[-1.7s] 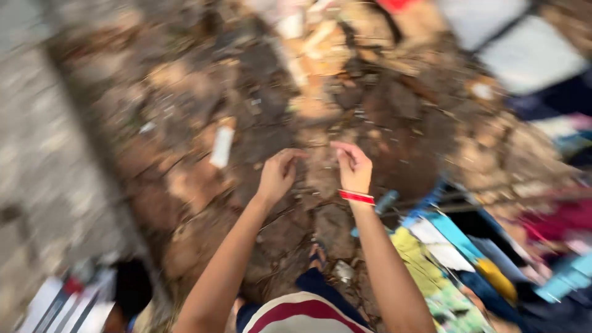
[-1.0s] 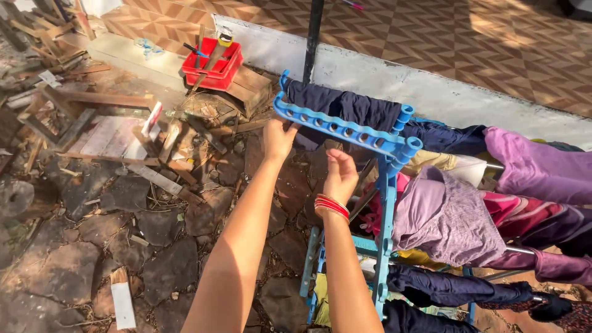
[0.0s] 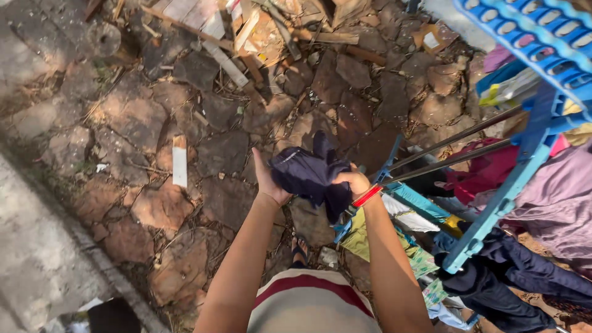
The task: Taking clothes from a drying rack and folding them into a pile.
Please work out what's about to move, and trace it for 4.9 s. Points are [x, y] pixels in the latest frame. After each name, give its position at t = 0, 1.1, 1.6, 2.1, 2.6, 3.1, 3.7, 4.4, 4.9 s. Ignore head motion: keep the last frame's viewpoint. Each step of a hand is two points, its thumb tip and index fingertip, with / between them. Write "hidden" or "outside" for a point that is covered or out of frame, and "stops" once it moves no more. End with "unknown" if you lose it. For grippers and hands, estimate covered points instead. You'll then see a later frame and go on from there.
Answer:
navy pants with turquoise lettering: [313, 173] [226, 213] [250, 241] [249, 221] [282, 221] [267, 213] [287, 222] [252, 206] [277, 221]
left hand: [257, 147]/[297, 148] [225, 238]/[225, 217] [225, 257]/[225, 234] [244, 241]/[244, 232] [259, 243]/[253, 230] [253, 249]/[251, 232] [271, 238]/[273, 235] [237, 208]/[217, 192] [241, 209]/[238, 203]
right hand: [335, 177]/[334, 166] [252, 233]/[250, 226] [253, 216]/[247, 219] [272, 213]/[263, 212] [283, 210]/[281, 217] [281, 221]/[279, 223] [293, 219]/[289, 227] [276, 209]/[270, 201] [308, 212]/[298, 210]

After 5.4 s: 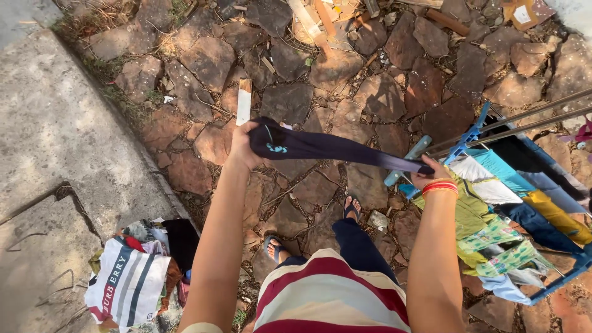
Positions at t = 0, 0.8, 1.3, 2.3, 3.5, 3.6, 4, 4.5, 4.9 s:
navy pants with turquoise lettering: [324, 146] [310, 158] [315, 137] [329, 168] [301, 156] [299, 158] [326, 155] [322, 161] [343, 170]
left hand: [256, 124]/[269, 125] [320, 190]/[322, 163] [298, 168]/[304, 156] [333, 183]/[334, 179] [318, 120]/[312, 139] [323, 120]/[314, 126] [292, 120]/[290, 114] [321, 156]/[325, 155] [290, 168]/[305, 158]
right hand: [426, 155]/[427, 160] [327, 146]/[319, 151] [325, 151]/[316, 145] [320, 165]/[317, 164] [341, 146]/[345, 130] [324, 142]/[325, 120] [338, 125]/[331, 123] [363, 162]/[352, 163] [382, 147]/[376, 152]

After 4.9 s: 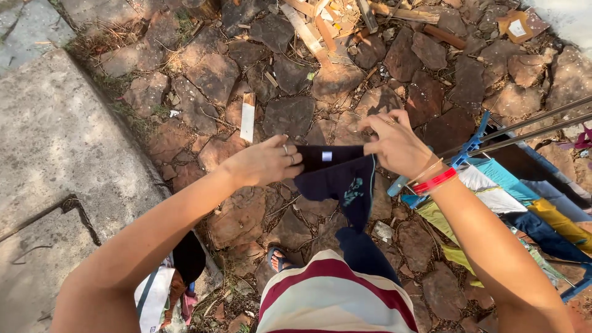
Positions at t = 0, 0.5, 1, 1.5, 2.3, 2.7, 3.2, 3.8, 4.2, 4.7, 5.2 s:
navy pants with turquoise lettering: [338, 180] [324, 84] [297, 217] [256, 225] [141, 315] stops
dark teal-blue shorts: [538, 231] [538, 231] [538, 231] [538, 231] [538, 231] [538, 231] [538, 231] [538, 231] outside outside outside
left hand: [286, 175]/[300, 166] [283, 77]/[291, 63] [265, 209]/[259, 205] [229, 288]/[221, 277] outside [158, 313]/[145, 299] [305, 243]/[312, 233] [503, 306]/[515, 301] [537, 291]/[537, 283] [552, 245]/[545, 240] [565, 314]/[557, 305]
right hand: [373, 154]/[368, 159] [391, 82]/[388, 78] [317, 196]/[324, 190] [260, 230]/[249, 226] [92, 328]/[68, 306] [217, 254]/[212, 238] [368, 263]/[374, 249] outside/[565, 329] outside outside outside

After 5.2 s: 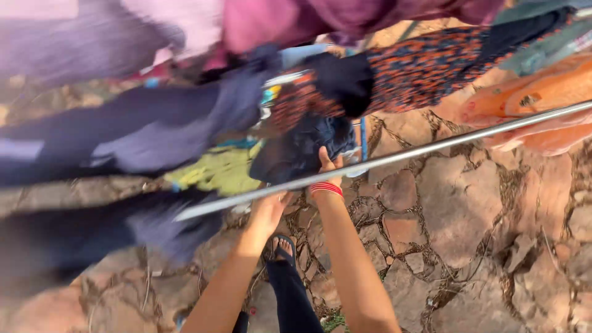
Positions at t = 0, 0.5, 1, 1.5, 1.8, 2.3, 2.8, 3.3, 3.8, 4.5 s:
dark teal-blue shorts: [303, 150] [149, 212] outside outside outside outside stops
left hand: [281, 190]/[277, 183] [130, 308]/[135, 303] outside outside outside outside outside outside outside outside
right hand: [321, 148]/[328, 149] [141, 253]/[142, 243] outside outside outside outside outside outside outside outside

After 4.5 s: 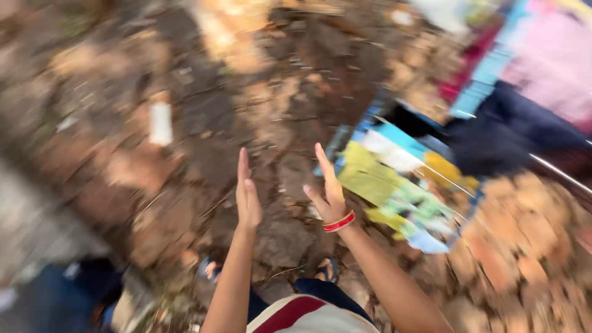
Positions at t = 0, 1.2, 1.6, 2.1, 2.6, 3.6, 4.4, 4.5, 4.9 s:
navy shorts with round logo: [504, 146] [553, 136] [374, 217] [422, 210] [409, 220] [408, 236] [297, 229] [296, 213] [297, 220]
left hand: [249, 179]/[243, 151] [465, 191]/[469, 177] [392, 207]/[402, 202] [405, 211]/[426, 200] [399, 215]/[409, 208] [404, 271]/[416, 222] [295, 271]/[289, 257] [295, 272]/[290, 256] [297, 276]/[301, 247]
right hand: [305, 185]/[319, 149] [482, 167]/[523, 149] [410, 205]/[420, 178] [417, 215]/[420, 199] [437, 229]/[425, 221] [455, 215]/[443, 190] [383, 261]/[378, 256] [368, 246]/[364, 241] [339, 229]/[320, 221]

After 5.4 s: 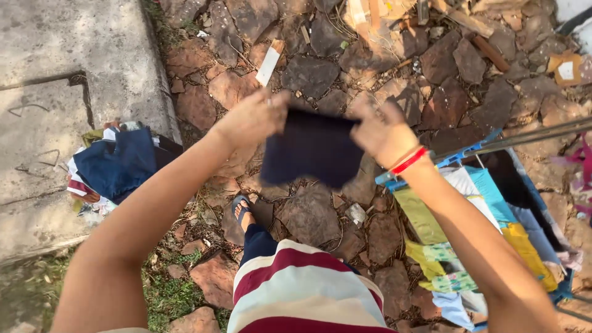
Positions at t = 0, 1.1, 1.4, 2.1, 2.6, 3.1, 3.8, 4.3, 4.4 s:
navy shorts with round logo: [313, 148] [110, 166] [118, 201] stops
yellow-green shirt: [421, 213] [421, 213] [421, 213] [421, 213] [421, 213] [423, 210] [371, 195] [414, 128] [363, 170]
left hand: [269, 137]/[272, 133] [55, 224]/[47, 214] [114, 242]/[103, 235] [281, 173]/[289, 172] [400, 211]/[409, 205] [386, 216]/[392, 207] [385, 173]/[379, 153] [358, 135]/[353, 133] [323, 182]/[321, 182]
right hand: [376, 128]/[370, 126] [114, 161]/[98, 162] [144, 187]/[134, 186] [335, 191]/[333, 186] [422, 260]/[427, 250] [405, 256]/[410, 245] [388, 201]/[388, 199] [435, 168]/[436, 169] [394, 212]/[396, 213]

